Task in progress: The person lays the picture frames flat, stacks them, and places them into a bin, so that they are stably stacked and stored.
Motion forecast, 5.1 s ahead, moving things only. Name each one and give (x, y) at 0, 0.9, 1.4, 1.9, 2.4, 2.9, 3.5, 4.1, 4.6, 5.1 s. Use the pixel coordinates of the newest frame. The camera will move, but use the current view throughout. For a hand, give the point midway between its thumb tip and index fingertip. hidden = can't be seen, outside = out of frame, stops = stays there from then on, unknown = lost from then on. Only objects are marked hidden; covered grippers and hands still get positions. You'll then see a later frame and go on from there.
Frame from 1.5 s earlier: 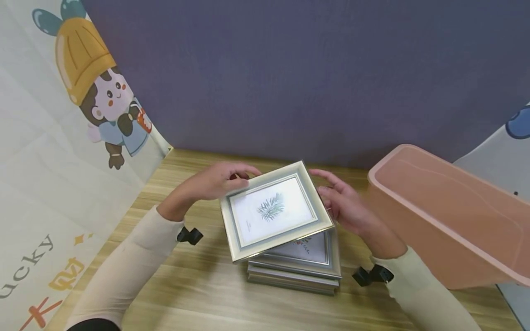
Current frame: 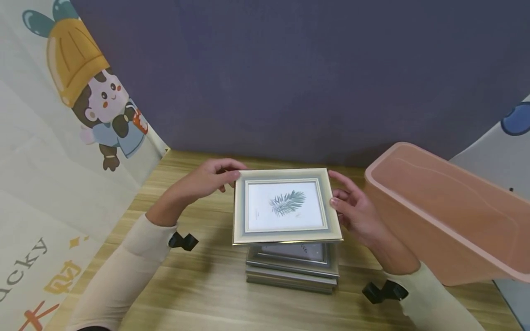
cream picture frame with green leaf print: (285, 205) (286, 211) (286, 210) (285, 210) (285, 212) (290, 215) (292, 226) (293, 231) stops
left hand: (246, 174) (245, 176) (248, 178) (243, 177) (246, 176) (251, 182) (257, 193) (260, 199) stops
right hand: (331, 186) (335, 197) (335, 196) (335, 197) (334, 199) (336, 203) (336, 215) (337, 223) stops

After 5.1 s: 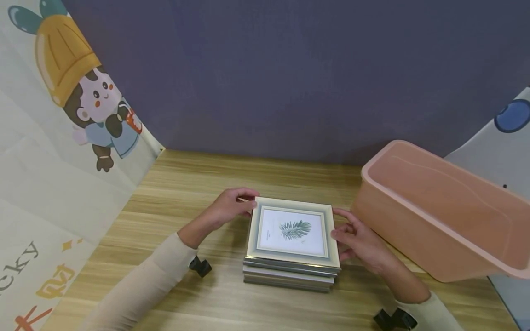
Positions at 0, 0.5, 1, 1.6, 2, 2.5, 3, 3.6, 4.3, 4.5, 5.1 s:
cream picture frame with green leaf print: (293, 231) (293, 231) (293, 231) (293, 231) (293, 231) (293, 231) (299, 219) stops
pink plastic bin: (445, 214) (445, 214) (445, 214) (445, 214) (445, 214) (445, 214) (445, 214) (445, 214) (445, 214) (445, 214) (443, 184)
left hand: (260, 201) (260, 201) (260, 202) (257, 208) (255, 212) (254, 215) (253, 216) (253, 216) (262, 205) stops
right hand: (335, 221) (334, 221) (335, 222) (334, 222) (334, 223) (336, 223) (344, 218) (399, 200) (418, 186) stops

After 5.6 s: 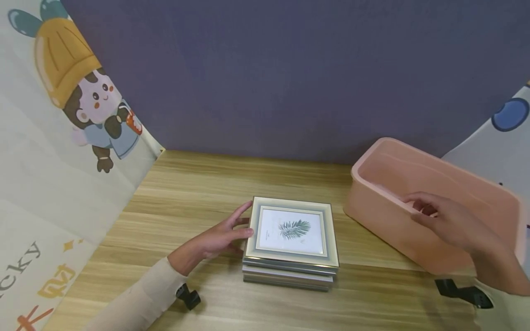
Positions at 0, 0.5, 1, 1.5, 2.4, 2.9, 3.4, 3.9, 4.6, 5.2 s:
pink plastic bin: (433, 208) (420, 200) (405, 195) (389, 190) (362, 182) (347, 180) (334, 178) (325, 178) stops
right hand: (409, 209) (400, 206) (390, 202) (379, 201) (358, 197) (346, 195) (333, 191) (323, 191) (347, 188) (352, 218)

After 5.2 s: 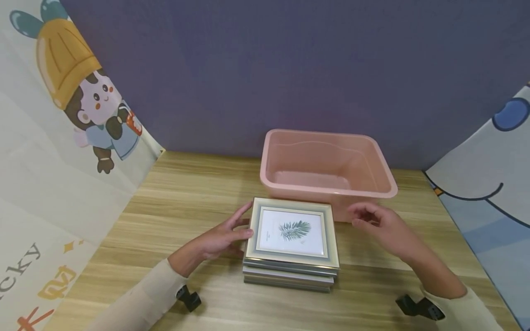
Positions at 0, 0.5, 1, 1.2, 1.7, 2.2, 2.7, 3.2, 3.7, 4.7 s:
cream picture frame with green leaf print: (292, 232) (292, 232) (292, 232) (292, 232) (292, 231) (293, 233) (297, 235) (299, 230) (304, 215) (320, 170)
stack of grey and cream picture frames: (290, 275) (290, 275) (290, 275) (290, 275) (290, 275) (291, 279) (295, 286) (297, 289) (303, 280) (316, 240)
left hand: (253, 217) (253, 217) (253, 216) (253, 216) (253, 216) (253, 218) (252, 218) (249, 211) (248, 194) (252, 142)
right hand: (353, 216) (337, 224) (338, 227) (339, 227) (337, 228) (340, 231) (347, 230) (356, 224) (370, 210) (397, 166)

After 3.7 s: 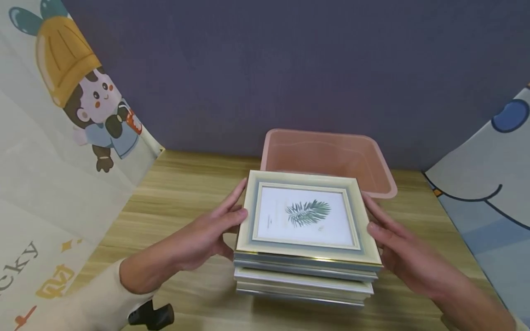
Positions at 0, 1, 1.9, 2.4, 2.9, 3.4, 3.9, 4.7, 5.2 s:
cream picture frame with green leaf print: (305, 215) (322, 170) (335, 126) (336, 116) (335, 116) (334, 127) (330, 140) (326, 150) (325, 155)
stack of grey and cream picture frames: (304, 280) (318, 240) (332, 186) (333, 168) (332, 164) (330, 170) (326, 174) (327, 179) (327, 181)
left hand: (249, 193) (253, 141) (278, 101) (285, 93) (291, 95) (294, 106) (295, 119) (296, 133) (298, 139)
right hand: (371, 210) (398, 167) (396, 118) (388, 107) (382, 108) (377, 118) (373, 129) (359, 139) (352, 149)

